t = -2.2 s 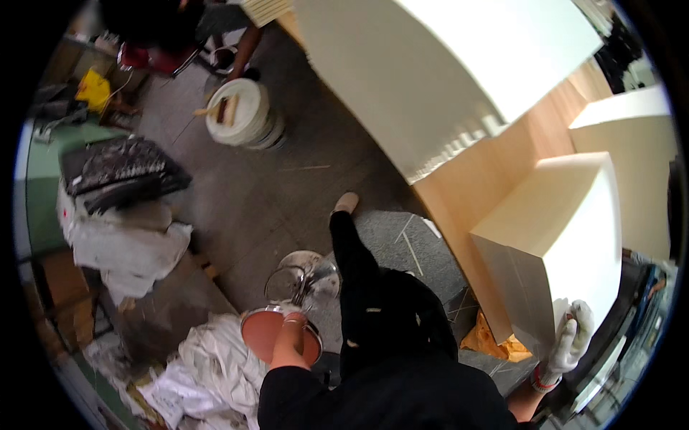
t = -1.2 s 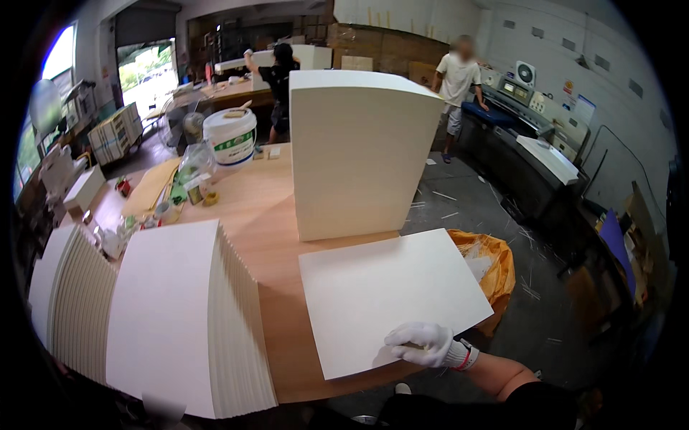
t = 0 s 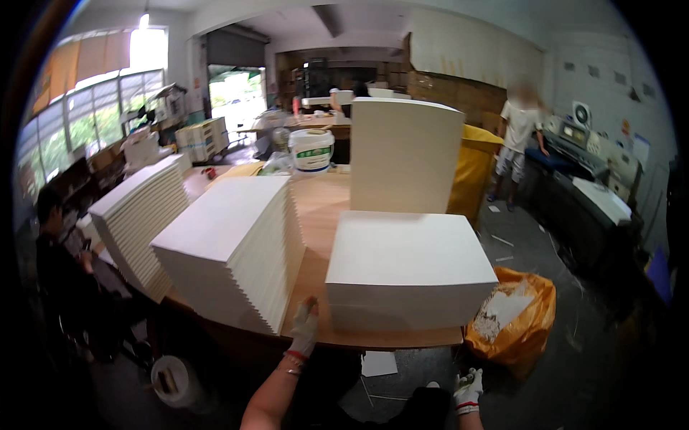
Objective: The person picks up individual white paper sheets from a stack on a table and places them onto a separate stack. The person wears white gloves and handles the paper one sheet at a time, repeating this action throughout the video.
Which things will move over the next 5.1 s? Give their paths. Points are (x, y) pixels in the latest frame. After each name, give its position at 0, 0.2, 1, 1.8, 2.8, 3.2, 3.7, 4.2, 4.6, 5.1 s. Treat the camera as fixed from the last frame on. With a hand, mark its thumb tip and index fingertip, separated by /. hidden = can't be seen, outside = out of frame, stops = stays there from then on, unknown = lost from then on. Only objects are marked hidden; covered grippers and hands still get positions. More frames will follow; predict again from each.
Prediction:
left hand: (317, 309)/(314, 301) (341, 316)/(337, 304) (353, 320)/(346, 308) (293, 397)/(283, 389) (309, 413)/(301, 408) (317, 331)/(309, 312) (327, 277)/(325, 259) (313, 336)/(313, 327) (302, 391)/(290, 384) (292, 395)/(288, 393)
right hand: (483, 369)/(474, 372) (483, 380)/(477, 380) (446, 419)/(448, 422) (440, 396)/(441, 393) (454, 396)/(457, 387) (496, 312)/(488, 313) (496, 283)/(496, 271) (499, 324)/(487, 320) (487, 369)/(475, 374) (472, 380)/(462, 386)

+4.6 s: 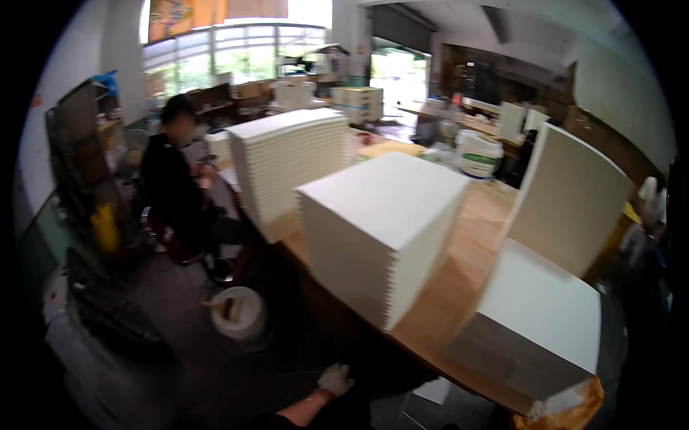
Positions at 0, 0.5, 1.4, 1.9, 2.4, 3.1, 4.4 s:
left hand: (352, 381)/(346, 369) (338, 377)/(335, 374) (346, 385)/(347, 380) (361, 410)/(359, 405) (334, 411)/(331, 409) (433, 404)/(444, 398) (560, 358)/(563, 349)
right hand: outside outside outside outside/(408, 429) outside (539, 398)/(538, 403) (580, 374)/(572, 374)

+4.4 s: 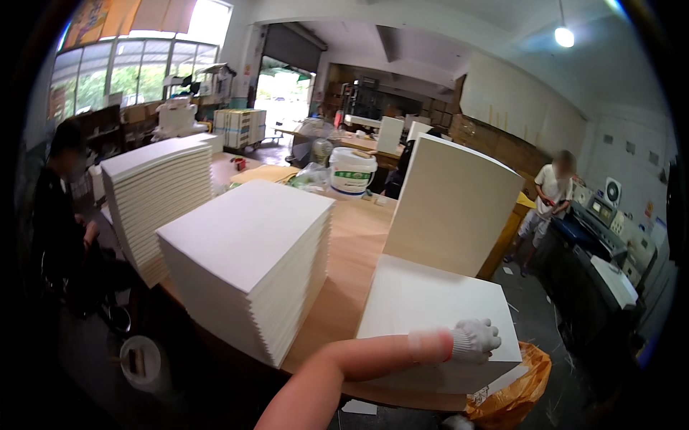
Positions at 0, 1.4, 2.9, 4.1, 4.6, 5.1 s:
bunch of white paper sheets: (439, 303) (439, 303) (456, 302) stops
left hand: (483, 356)/(483, 347) (482, 355)/(484, 346) (470, 344)/(472, 342) (472, 354)/(486, 338) stops
right hand: (513, 361)/(504, 363) (541, 362)/(532, 359) (515, 330)/(519, 324) (518, 330)/(521, 326) stops

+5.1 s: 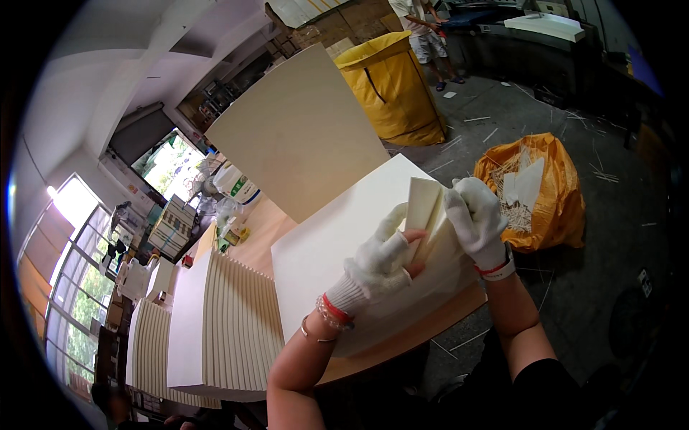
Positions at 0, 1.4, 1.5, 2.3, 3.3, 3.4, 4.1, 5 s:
bunch of white paper sheets: (355, 228) (355, 229) (355, 230) (355, 228) (348, 238) (330, 208) (170, 213) (199, 305)
left hand: (414, 263)/(421, 235) (419, 271)/(424, 236) (419, 270)/(423, 236) (406, 267)/(422, 243) (416, 244)/(409, 214) (351, 217)/(339, 188) (119, 224)/(102, 212) (168, 349)/(162, 342)
right hand: (448, 197)/(448, 198) (450, 199)/(449, 192) (450, 199)/(449, 193) (448, 194)/(455, 205) (417, 264)/(416, 248) (357, 318)/(348, 301) (308, 351)/(290, 327) (197, 317)/(210, 303)

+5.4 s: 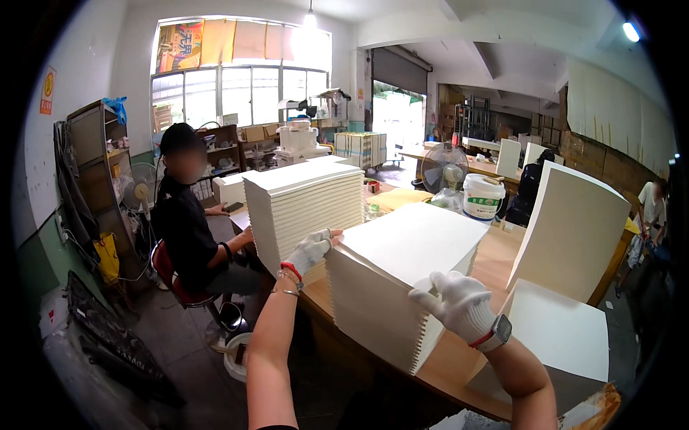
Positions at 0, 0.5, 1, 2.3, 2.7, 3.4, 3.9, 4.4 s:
bunch of white paper sheets: (415, 241) (409, 240) (408, 241) (440, 241) stops
left hand: (338, 238)/(339, 233) (330, 243)/(330, 239) (325, 239)/(324, 238) (569, 371)/(572, 364) (572, 369)/(575, 363) (572, 372)/(586, 357) (570, 371)/(584, 362) (572, 369)/(596, 355)
right hand: (419, 292)/(437, 284) (415, 295)/(433, 293) (413, 297)/(426, 290) (602, 360)/(604, 368) (605, 350)/(608, 352) (611, 351)/(613, 347) stops

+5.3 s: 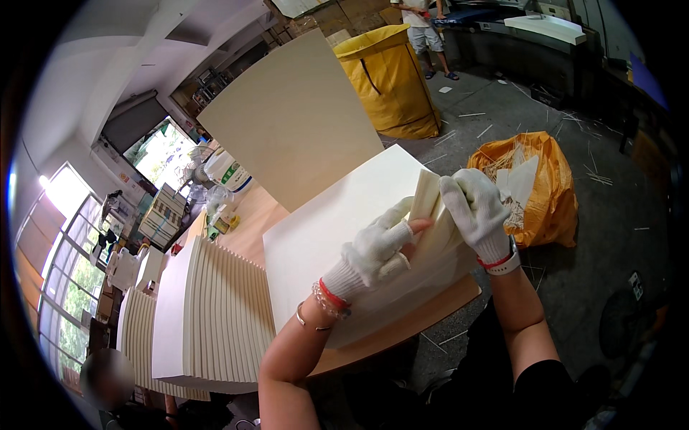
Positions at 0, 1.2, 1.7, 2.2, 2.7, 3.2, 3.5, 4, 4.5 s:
bunch of white paper sheets: (348, 220) (348, 220) (349, 218) (349, 219) (347, 219) (341, 229) (247, 194) (171, 215) (70, 244)
left hand: (412, 257)/(421, 232) (418, 257)/(423, 225) (410, 255)/(424, 227) (412, 256)/(422, 232) (415, 255)/(423, 215) (406, 224)/(410, 191) (266, 204)/(235, 159) (144, 209)/(127, 199) (77, 233)/(50, 228)
right hand: (447, 190)/(443, 182) (448, 192)/(446, 184) (448, 188)/(453, 192) (449, 183)/(457, 196) (451, 200)/(454, 193) (419, 252)/(410, 237) (321, 333)/(304, 318) (310, 345)/(290, 325) (210, 299)/(194, 238)

